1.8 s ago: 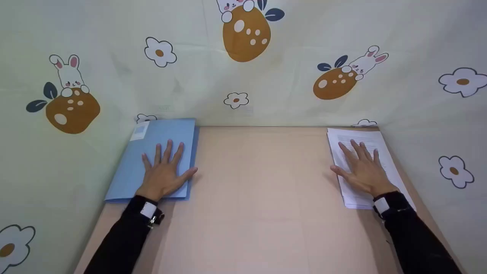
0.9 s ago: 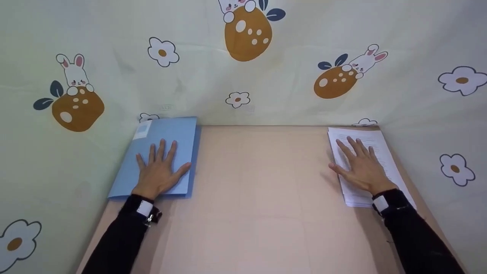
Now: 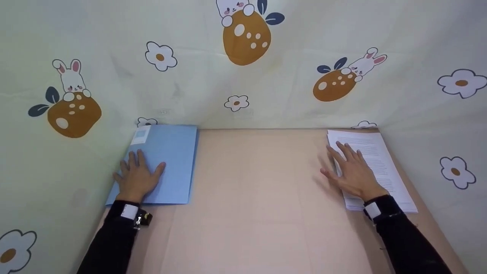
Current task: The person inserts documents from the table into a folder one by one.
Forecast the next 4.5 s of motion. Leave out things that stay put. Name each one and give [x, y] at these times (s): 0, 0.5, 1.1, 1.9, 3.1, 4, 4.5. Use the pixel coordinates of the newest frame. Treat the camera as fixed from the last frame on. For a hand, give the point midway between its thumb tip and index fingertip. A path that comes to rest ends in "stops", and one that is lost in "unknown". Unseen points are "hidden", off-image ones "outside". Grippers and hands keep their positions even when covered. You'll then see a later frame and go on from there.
blue folder with metal clip: [157, 164] [161, 165] [185, 168] [210, 170] [241, 173] [252, 173] [258, 174]
left hand: [148, 160] [152, 164] [172, 167] [196, 170] [225, 174] [235, 177] [241, 180]
right hand: [322, 161] [312, 160] [296, 162] [285, 159] [278, 166] [270, 180] [274, 181]

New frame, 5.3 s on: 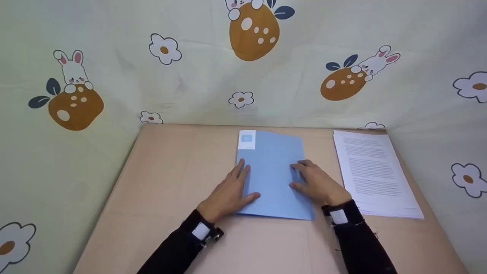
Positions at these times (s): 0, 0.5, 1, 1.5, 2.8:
blue folder with metal clip: [272, 174] [278, 173] [279, 173] [280, 172] [282, 169]
left hand: [251, 182] [255, 183] [255, 196] stops
right hand: [288, 176] [294, 174] [296, 173] [298, 169] [313, 156]

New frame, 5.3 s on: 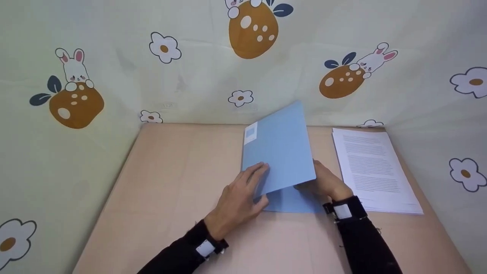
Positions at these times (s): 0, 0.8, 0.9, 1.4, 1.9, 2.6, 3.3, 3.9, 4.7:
blue folder with metal clip: [278, 162] [267, 167] [266, 166] [258, 166] [248, 166] [241, 168] stops
left hand: [263, 182] [244, 161] [240, 159] [221, 160] [204, 164] [223, 185] [238, 191] [240, 190] [242, 191]

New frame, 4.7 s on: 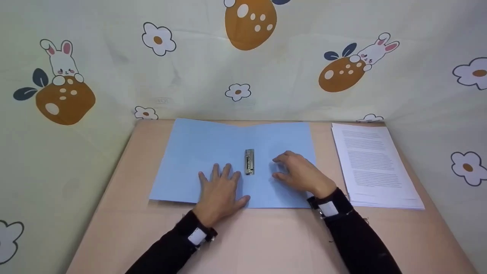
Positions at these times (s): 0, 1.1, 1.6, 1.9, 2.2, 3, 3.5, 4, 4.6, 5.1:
right hand: [271, 170] [248, 165] [247, 168] [247, 167] [247, 166] [240, 162] [239, 155] [241, 147] [244, 142] [249, 144]

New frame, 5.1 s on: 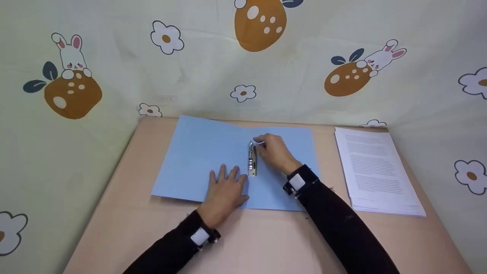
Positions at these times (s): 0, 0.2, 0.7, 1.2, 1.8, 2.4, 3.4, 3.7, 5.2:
right hand: [253, 145] [254, 147] [268, 147] [300, 146] [340, 152] [366, 161] [382, 172] [384, 171] [394, 173]

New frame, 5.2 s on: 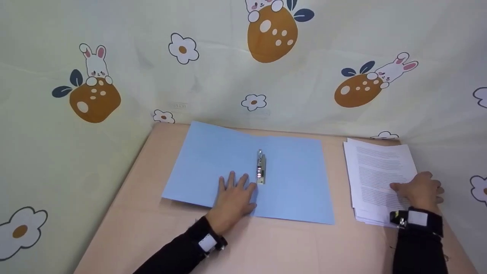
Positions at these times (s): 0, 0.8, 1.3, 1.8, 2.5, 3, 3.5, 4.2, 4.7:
printed white paper sheet: [388, 180] [386, 164] [383, 154] [353, 156] [314, 167] [302, 168] [299, 170] stops
right hand: [406, 186] [420, 171] [417, 162] [386, 159] [340, 168] [325, 172] [323, 173] stops

